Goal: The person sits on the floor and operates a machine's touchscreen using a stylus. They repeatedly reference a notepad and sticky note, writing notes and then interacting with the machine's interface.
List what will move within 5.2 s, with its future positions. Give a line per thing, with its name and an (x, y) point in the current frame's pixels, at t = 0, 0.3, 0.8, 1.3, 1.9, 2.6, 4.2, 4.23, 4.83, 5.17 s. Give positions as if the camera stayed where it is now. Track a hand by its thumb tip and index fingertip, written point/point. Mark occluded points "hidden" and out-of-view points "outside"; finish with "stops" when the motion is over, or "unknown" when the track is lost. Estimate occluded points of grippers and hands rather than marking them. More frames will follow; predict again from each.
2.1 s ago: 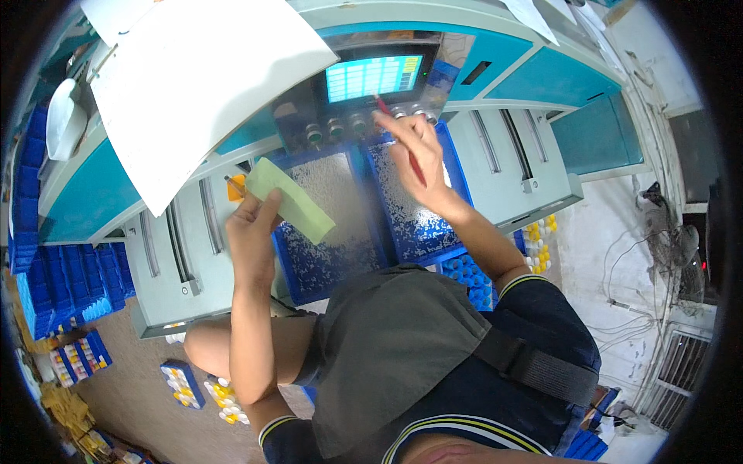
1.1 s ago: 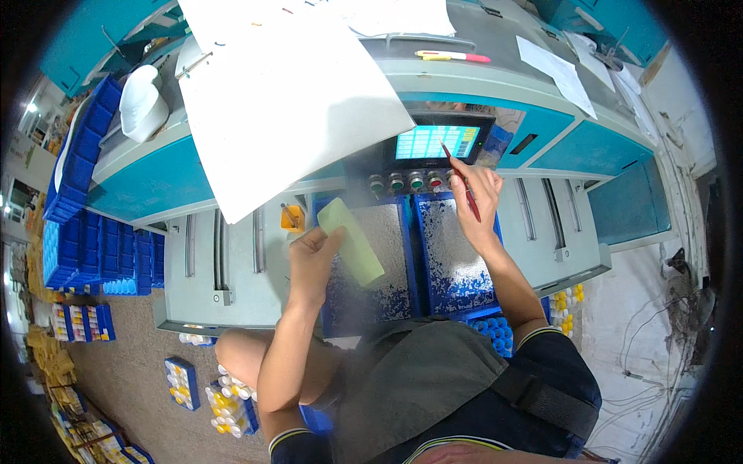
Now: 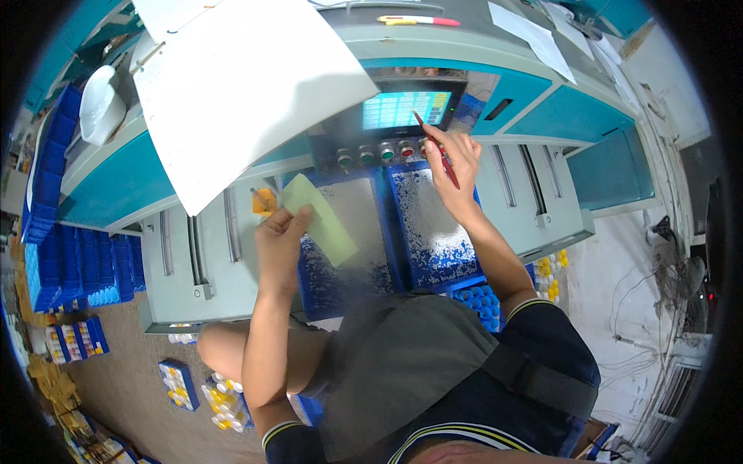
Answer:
red stylus: (438, 150) (436, 150) (423, 198) (312, 147) (346, 135) (360, 128) (366, 192) (360, 190) (346, 213) (346, 213)
green sticky note: (319, 220) (318, 220) (354, 242) (323, 225) (338, 192) (356, 158) (328, 206) (324, 205) (308, 234) (307, 238)
pink, white and yellow pen: (418, 21) (418, 21) (418, 21) (421, 21) (343, 21) (326, 27) (357, 3) (352, 0) (331, 1) (330, 2)
left hand: (307, 208)/(310, 202) (305, 208)/(308, 203) (347, 236)/(349, 222) (310, 220)/(309, 205) (322, 151)/(322, 145) (337, 146)/(329, 151) (338, 214)/(339, 206) (334, 215)/(334, 206) (315, 244)/(315, 231) (315, 248)/(314, 237)
right hand: (426, 145)/(427, 130) (425, 143)/(424, 128) (389, 203)/(386, 195) (440, 25)/(439, 19) (357, 24)/(320, 12) (344, 37)/(302, 24) outside/(317, 20) outside/(312, 22) (285, 28)/(307, 30) (282, 31)/(304, 33)

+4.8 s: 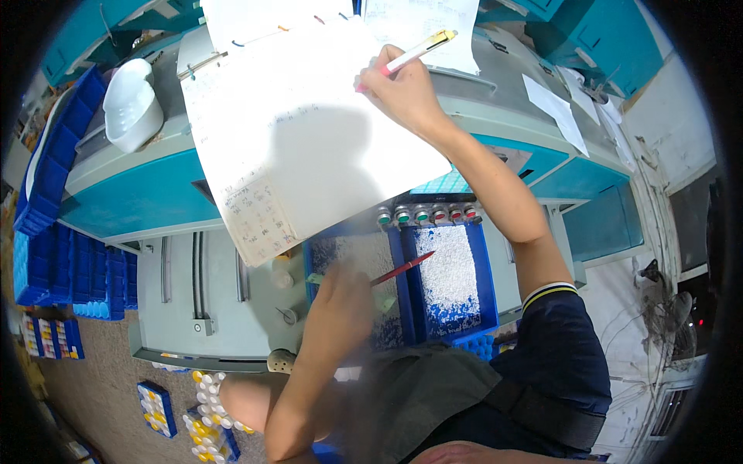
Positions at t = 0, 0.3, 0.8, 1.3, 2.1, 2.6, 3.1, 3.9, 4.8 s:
red stylus: (394, 273) (394, 274) (392, 274) (392, 274) (387, 259) (374, 259) (395, 223) (476, 224) (480, 223)
green sticky note: (353, 290) (353, 294) (351, 295) (351, 295) (355, 290) (358, 288) (374, 286) (369, 292) (366, 290)
pink, white and yellow pen: (405, 59) (404, 60) (405, 58) (403, 58) (461, 88) stops
left hand: (359, 301)/(361, 288) (360, 304)/(360, 294) (359, 304)/(359, 294) (359, 301)/(358, 295) (354, 288)/(359, 276) (342, 282)/(349, 276) (369, 283)/(369, 274) (370, 286)/(367, 277) (364, 280)/(361, 270)
right hand: (358, 77)/(377, 84) (355, 79)/(374, 86) (356, 77)/(375, 85) (360, 79)/(376, 87) (483, 74)/(485, 61) unknown

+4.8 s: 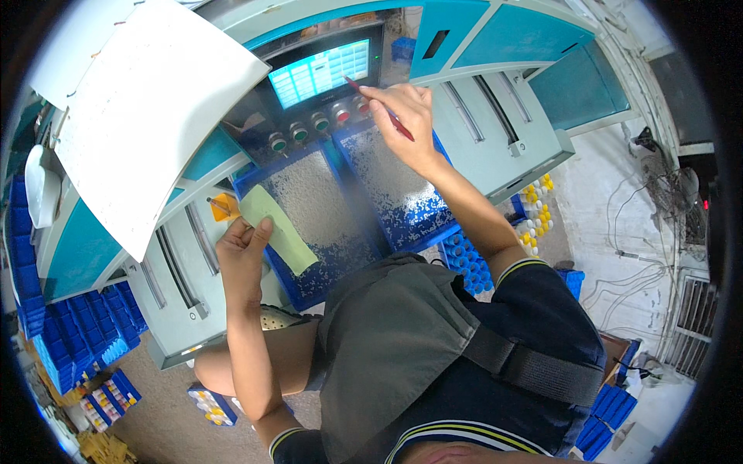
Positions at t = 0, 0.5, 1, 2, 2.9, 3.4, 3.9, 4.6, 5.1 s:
red stylus: (382, 109) (397, 101) (384, 116) (358, 115) (364, 120) (287, 134) (220, 101) (364, 115) hidden
green sticky note: (277, 229) (277, 229) (277, 230) (281, 230) (286, 243) (269, 250) (200, 219) (195, 196) (202, 188)
white ring-bound notepad: (149, 107) (149, 107) (149, 107) (149, 107) (149, 107) (165, 146) (111, 123) (126, 120) (125, 133)
left hand: (269, 220)/(267, 209) (268, 221)/(265, 208) (268, 221)/(266, 209) (271, 220)/(270, 211) (258, 219)/(246, 205) (233, 219)/(220, 203) (178, 199)/(186, 194) (166, 189)/(167, 187) (175, 181)/(178, 174)
right hand: (371, 103)/(364, 89) (386, 95)/(380, 82) (368, 112)/(363, 100) (348, 114)/(341, 98) (360, 117)/(351, 105) (285, 194)/(280, 154) (176, 149)/(198, 99) (355, 128)/(348, 102) unknown

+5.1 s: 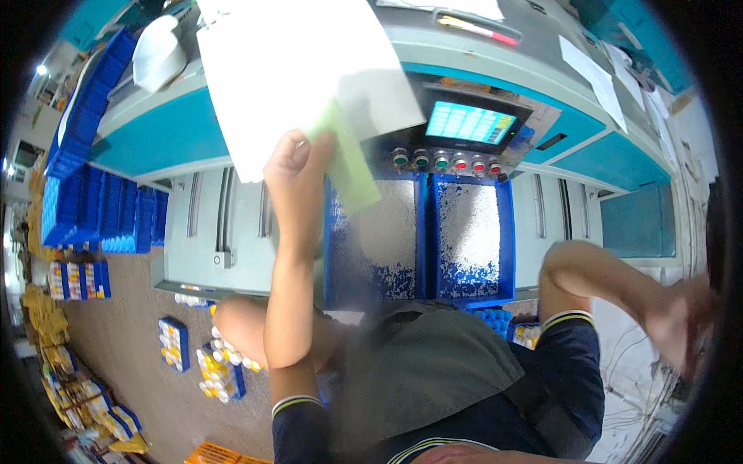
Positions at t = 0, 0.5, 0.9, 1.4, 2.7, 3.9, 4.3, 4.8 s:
green sticky note: (345, 157) (345, 147) (355, 133) (357, 130) (357, 135) (360, 129) stops
pink, white and yellow pen: (478, 30) (478, 30) (484, 30) (436, 31) (440, 40) (430, 26) stops
left hand: (325, 135)/(329, 132) (336, 133)/(326, 135) (358, 147)/(334, 123) (364, 147)/(339, 123) (363, 142)/(333, 114) (359, 142)/(357, 124) stops

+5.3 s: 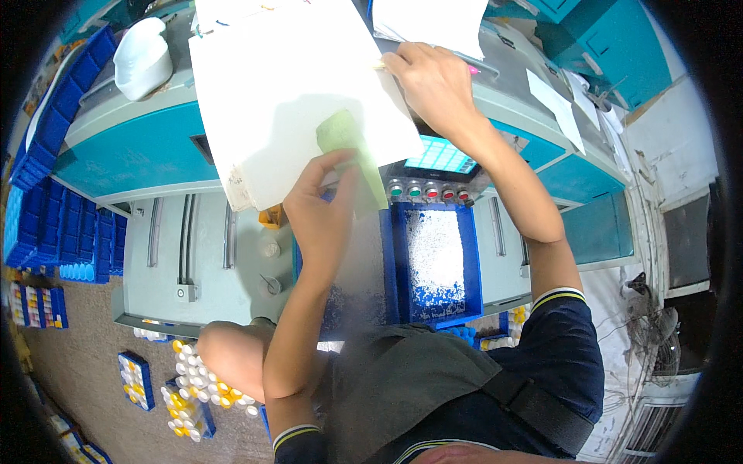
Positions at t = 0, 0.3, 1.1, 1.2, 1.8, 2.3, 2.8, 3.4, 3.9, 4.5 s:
green sticky note: (353, 160) (353, 161) (354, 160) (354, 158) (367, 156) stops
pink, white and yellow pen: (426, 67) (425, 65) (430, 71) (431, 68) (458, 48) (423, 38) stops
left hand: (351, 171)/(349, 154) (353, 170)/(349, 154) (353, 169)/(348, 153) (355, 169)/(350, 152) (363, 169)/(362, 148) (370, 173)/(367, 146) stops
right hand: (396, 71)/(391, 60) (396, 71)/(389, 60) (397, 73)/(393, 63) (397, 70)/(393, 58) (461, 21)/(413, 50) (380, 41)/(388, 52) stops

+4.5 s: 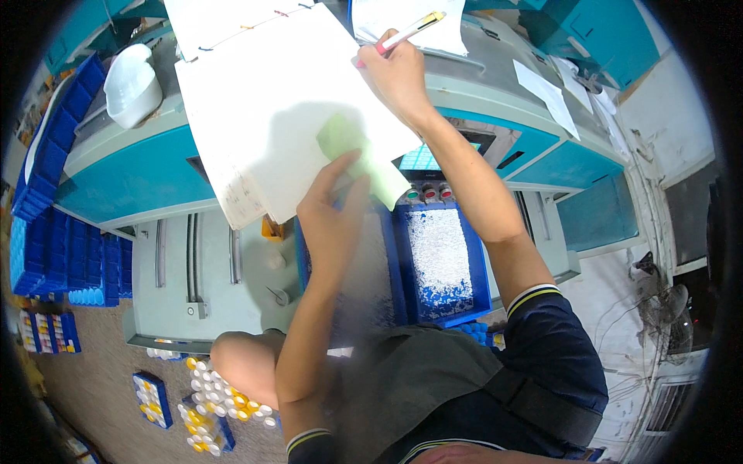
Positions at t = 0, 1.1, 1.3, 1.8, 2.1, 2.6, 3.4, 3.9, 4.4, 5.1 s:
green sticky note: (363, 160) (355, 184) (355, 182) (355, 181) (355, 182) (355, 181) (352, 179) (355, 182) (365, 191) (340, 186)
pink, white and yellow pen: (399, 38) (402, 35) (402, 36) (402, 35) (401, 36) (403, 36) (422, 34) (445, 58) stops
left hand: (363, 181)/(355, 154) (354, 197)/(346, 177) (354, 196)/(345, 175) (354, 194)/(344, 175) (354, 196)/(345, 175) (354, 199)/(348, 175) (350, 196)/(345, 169) (355, 196)/(347, 173) (366, 206)/(359, 183) (349, 207)/(338, 177)
right hand: (360, 52)/(373, 62) (356, 52)/(366, 63) (356, 52)/(365, 63) (356, 52)/(364, 63) (355, 52)/(364, 64) (355, 53)/(365, 64) (394, 50)/(406, 54) (449, 75)/(455, 70) (409, 130)/(394, 137) (394, 120)/(373, 126)

